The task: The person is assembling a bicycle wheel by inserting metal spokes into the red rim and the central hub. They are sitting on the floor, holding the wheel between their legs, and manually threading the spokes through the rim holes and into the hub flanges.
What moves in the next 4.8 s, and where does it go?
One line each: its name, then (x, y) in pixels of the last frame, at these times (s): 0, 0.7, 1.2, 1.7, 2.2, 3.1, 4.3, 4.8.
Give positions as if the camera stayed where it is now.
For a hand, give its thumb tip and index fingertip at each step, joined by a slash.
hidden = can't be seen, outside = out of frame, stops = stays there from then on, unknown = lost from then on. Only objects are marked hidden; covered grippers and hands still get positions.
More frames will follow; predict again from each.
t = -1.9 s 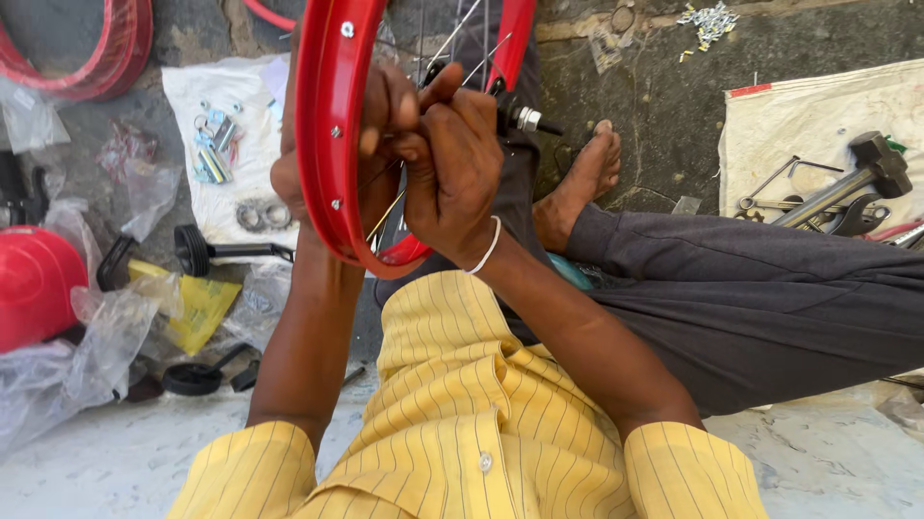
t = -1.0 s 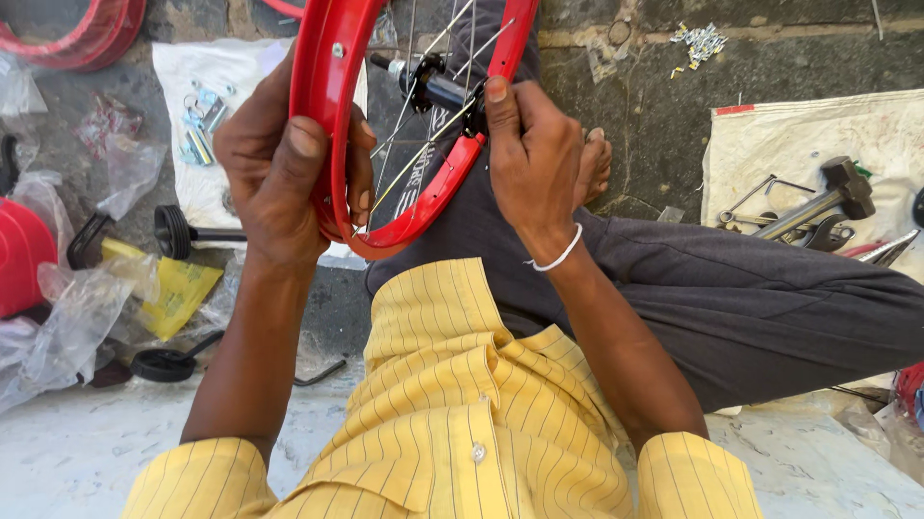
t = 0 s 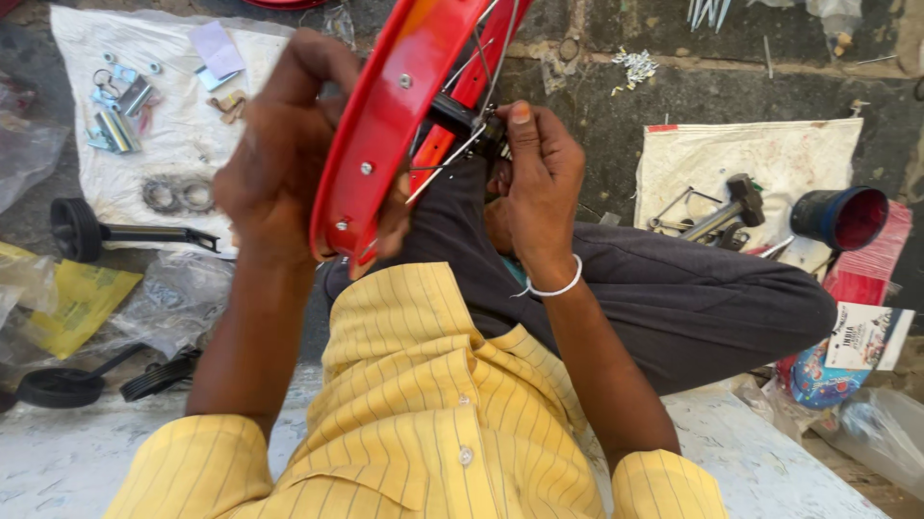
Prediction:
red bicycle wheel with spokes and black hub: (436, 112) (434, 197) (471, 205) (465, 208) (460, 204) (471, 133) (450, 147) (514, 103)
left hand: (328, 162)/(349, 90) (371, 156)/(379, 73) (437, 174)/(469, 80) (447, 209)/(470, 116) (456, 169)/(456, 134) (456, 282)/(459, 217) (490, 185)/(466, 87) (572, 222)/(545, 154)
right hand: (521, 107)/(493, 126) (463, 231)/(454, 210) (487, 213)/(471, 203) (492, 215)/(482, 202) (487, 211)/(474, 193) (716, 24)/(706, 46) (652, 104)/(644, 102) (587, 199)/(589, 141)

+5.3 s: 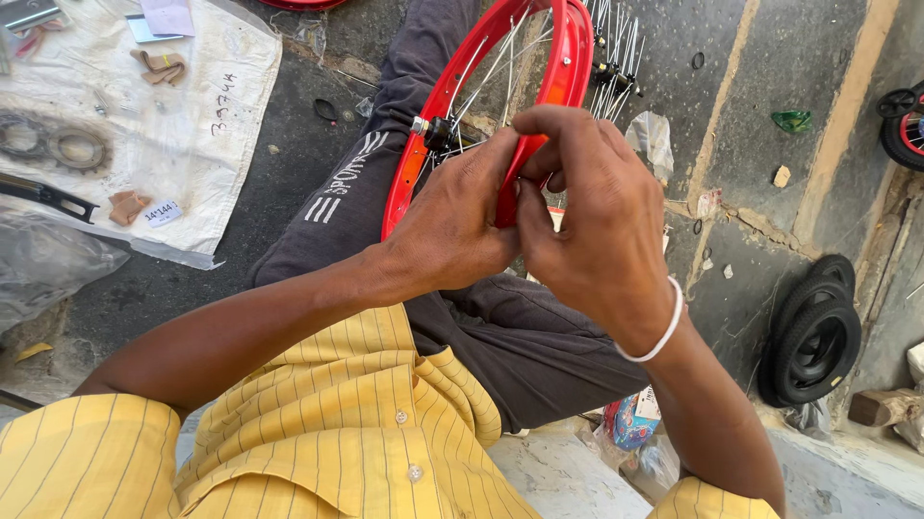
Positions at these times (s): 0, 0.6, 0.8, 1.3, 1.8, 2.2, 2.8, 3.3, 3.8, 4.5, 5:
red bicycle wheel with spokes and black hub: (488, 123) (468, 113) (454, 118) (459, 123) (455, 118) (455, 117) (455, 123) (458, 121) (431, 98) (440, 81) (424, 78)
left hand: (527, 215)/(532, 165) (422, 132)/(416, 88) (381, 127)/(372, 90) (363, 140)/(351, 107) (360, 138)/(351, 108) (358, 137)/(350, 107) (364, 141)/(353, 108) (369, 151)/(353, 108) (367, 105)/(371, 140) (466, 174)/(425, 86) (462, 154)/(424, 75)
right hand: (533, 183)/(528, 131) (424, 155)/(414, 115) (386, 147)/(371, 129) (396, 147)/(415, 102) (391, 158)/(424, 85) (389, 145)/(409, 94) (382, 153)/(370, 143) (389, 161)/(382, 134) (460, 170)/(467, 155) (447, 160)/(461, 127) (444, 146)/(449, 155)

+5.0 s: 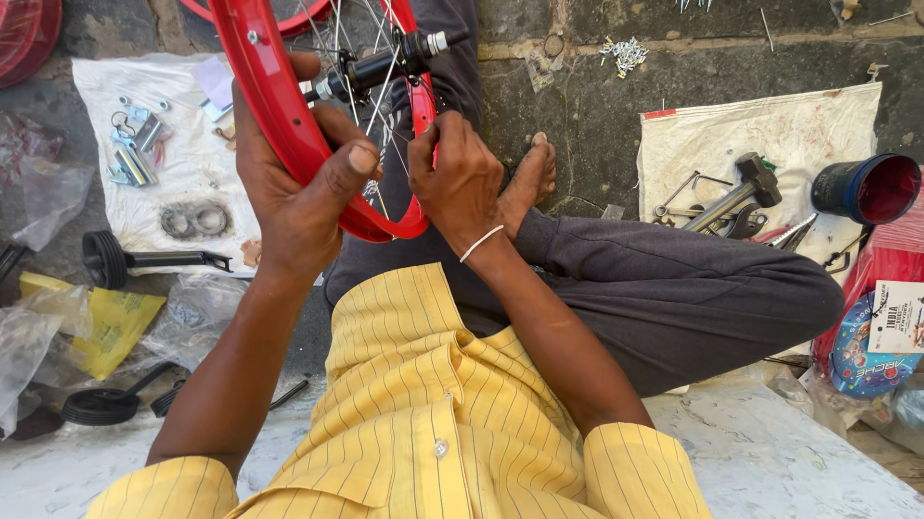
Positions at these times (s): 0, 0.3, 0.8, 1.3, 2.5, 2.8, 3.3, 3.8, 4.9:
red bicycle wheel with spokes and black hub: (344, 75) (344, 76) (336, 82) (350, 113) (272, 106) (254, 110) (331, 140) (331, 141) (299, 88)
left hand: (372, 153)/(308, 81) (377, 155)/(317, 88) (333, 147)/(289, 79) (366, 205)/(325, 79) (312, 158)/(251, 111) (292, 161)/(229, 122) (322, 79)/(338, 57) (341, 80)/(355, 87) (364, 203)/(312, 126)
right hand: (426, 129)/(437, 137) (401, 95)/(418, 102) (407, 163)/(418, 139) (391, 124)/(384, 111) (525, 116)/(524, 110) (403, 222)/(406, 205) (391, 261)/(392, 235) (376, 277)/(392, 244) (630, 81)/(636, 69)

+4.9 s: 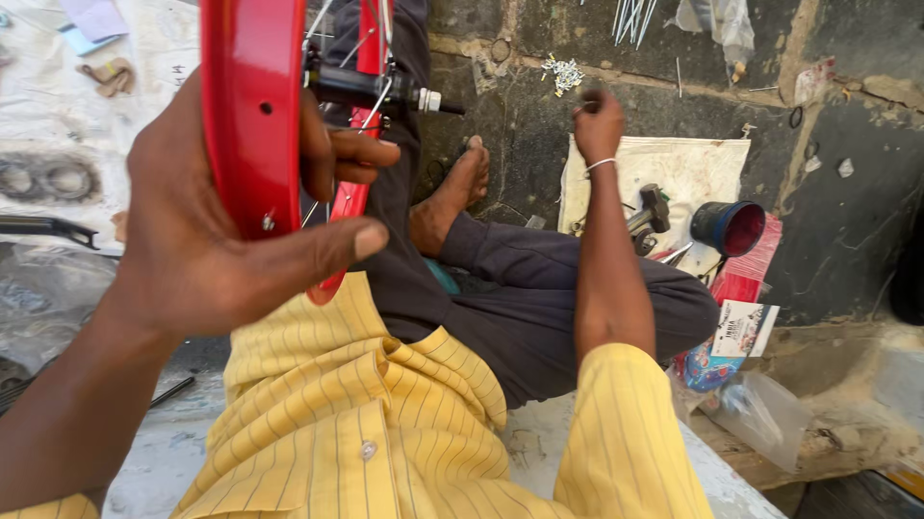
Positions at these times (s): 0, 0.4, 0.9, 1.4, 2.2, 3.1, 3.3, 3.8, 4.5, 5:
red bicycle wheel with spokes and black hub: (310, 87) (369, 60) (384, 106) (345, 148) (346, 156) (375, 135) (373, 135) (369, 140) stops
left hand: (365, 225)/(322, 133) (392, 231)/(376, 121) (419, 272)/(404, 188) (405, 289)/(403, 195) (229, 163)/(250, 112) (135, 105)/(187, 147) (138, 109)/(193, 151) (127, 103)/(187, 145) (126, 113)/(187, 159) (156, 148)/(239, 128)
right hand: (578, 107)/(585, 97) (531, 85)/(541, 90) (630, 63)/(625, 44) (392, 216)/(406, 163) (362, 188)/(335, 161) (340, 198)/(313, 158) (338, 198)/(310, 158) (333, 201)/(310, 162) (335, 201)/(307, 161) (355, 209)/(320, 170)

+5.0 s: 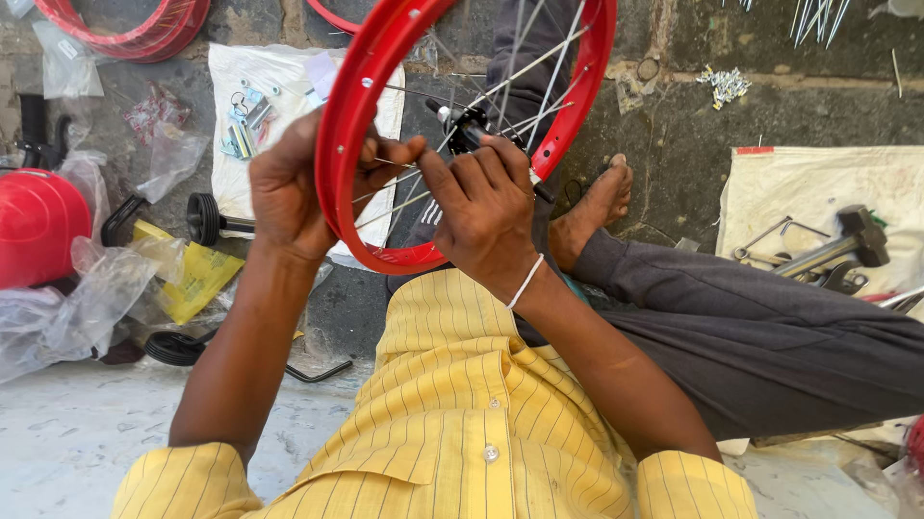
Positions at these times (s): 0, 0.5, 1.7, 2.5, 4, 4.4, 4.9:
red bicycle wheel with spokes and black hub: (465, 118) (455, 121) (465, 126) (463, 124) (497, 114) (456, 72) (439, 52)
left hand: (306, 122)/(363, 108) (374, 150)/(377, 74) (396, 159)/(410, 98) (392, 161)/(407, 74) (494, 210)/(463, 170) (482, 186)/(439, 123) (484, 188)/(448, 107)
right hand: (456, 186)/(426, 147) (456, 193)/(432, 149) (462, 193)/(444, 161) (455, 185)/(440, 151) (506, 103)/(497, 82) (719, 116)/(745, 116) (711, 107)/(720, 110)

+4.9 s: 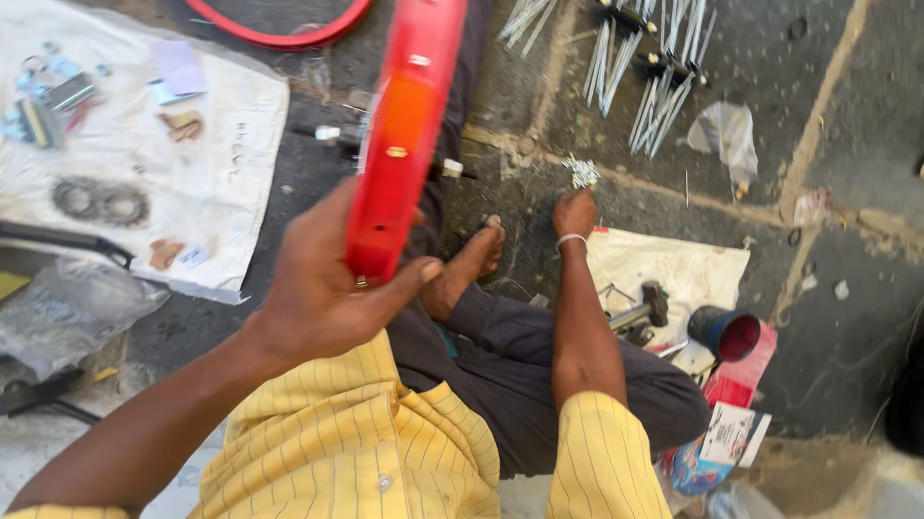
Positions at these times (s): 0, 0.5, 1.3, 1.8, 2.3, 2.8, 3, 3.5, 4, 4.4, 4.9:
red bicycle wheel with spokes and black hub: (401, 144) (418, 180) (389, 176) (387, 177) (391, 178) (419, 201) (376, 195) (397, 194) (396, 190) (396, 189) (388, 186)
small silver spoke nipple: hidden (478, 276) hidden hidden hidden hidden hidden (282, 256) (272, 248) (267, 243) hidden
left hand: (427, 274)/(402, 196) (483, 293)/(459, 237) (467, 284)/(448, 251) (453, 280)/(446, 246) (453, 285)/(450, 243) (425, 316)/(421, 234) (322, 258)/(329, 190) (263, 255)/(296, 201) (239, 240)/(283, 203) (237, 230)/(286, 199) (228, 232)/(272, 193)
right hand: (571, 187)/(576, 190) (490, 271)/(517, 240) (460, 267)/(465, 239) (445, 279)/(449, 258) (443, 279)/(446, 257) (394, 300)/(412, 294) (391, 261)/(395, 238) (300, 246)/(293, 231) (294, 248)/(292, 220) (291, 236)/(286, 223) (297, 239)/(295, 218)

